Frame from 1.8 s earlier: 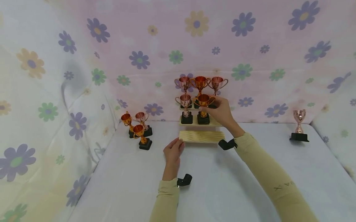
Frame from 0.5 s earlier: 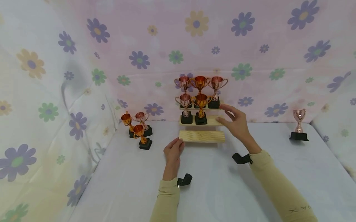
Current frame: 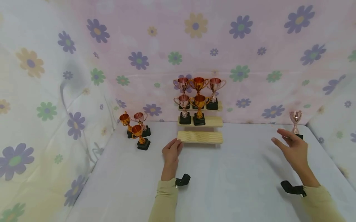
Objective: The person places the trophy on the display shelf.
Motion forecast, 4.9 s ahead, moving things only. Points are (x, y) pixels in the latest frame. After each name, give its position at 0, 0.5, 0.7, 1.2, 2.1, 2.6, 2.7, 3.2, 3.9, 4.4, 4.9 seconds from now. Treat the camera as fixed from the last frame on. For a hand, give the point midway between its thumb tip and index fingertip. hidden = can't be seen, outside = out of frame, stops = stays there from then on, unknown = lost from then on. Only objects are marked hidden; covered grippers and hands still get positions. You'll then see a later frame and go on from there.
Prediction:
rose-gold trophy with black base: (295, 126) (295, 126) (295, 126) (296, 127) (298, 131) (290, 134) (287, 134) (267, 130) (241, 127) (232, 122) (221, 115)
right hand: (271, 134) (301, 125) (298, 120) (294, 116) (293, 119) (286, 125) (283, 124) (266, 124) (240, 121) (230, 114) (220, 107)

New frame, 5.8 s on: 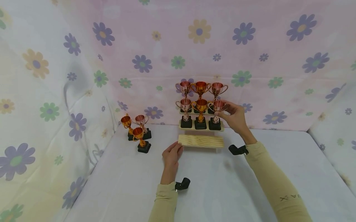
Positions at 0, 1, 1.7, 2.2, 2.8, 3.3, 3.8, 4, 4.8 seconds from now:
gold trophy with black base: (141, 141) (141, 141) (141, 141) (142, 140) (145, 139) (164, 137) (190, 138) (201, 137) (215, 133)
left hand: (176, 143) (172, 145) (135, 150) (136, 135) (142, 132) (160, 130) (188, 133) (199, 132) (213, 125)
right hand: (213, 108) (225, 135) (219, 143) stops

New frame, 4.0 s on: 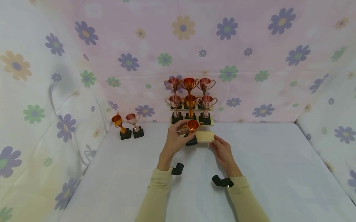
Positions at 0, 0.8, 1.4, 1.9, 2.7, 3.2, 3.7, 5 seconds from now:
gold trophy with black base: (192, 133) (205, 128) stops
left hand: (189, 128) (203, 120) (202, 121) (182, 136) (117, 136) (114, 121) (114, 119) (112, 124)

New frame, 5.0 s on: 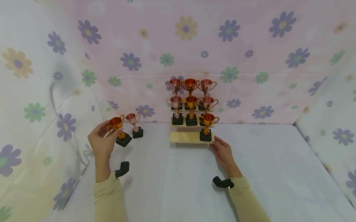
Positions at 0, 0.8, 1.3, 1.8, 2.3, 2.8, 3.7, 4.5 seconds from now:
gold trophy with black base: (120, 132) (173, 133) (187, 131) (191, 129) stops
rose-gold trophy with black base: (135, 126) (135, 126) (135, 126) (135, 126) (135, 126) (135, 126) (137, 126) (172, 129)
left hand: (113, 124) (168, 126) (183, 124) (187, 121) (157, 123) (125, 117) (131, 118) (167, 123)

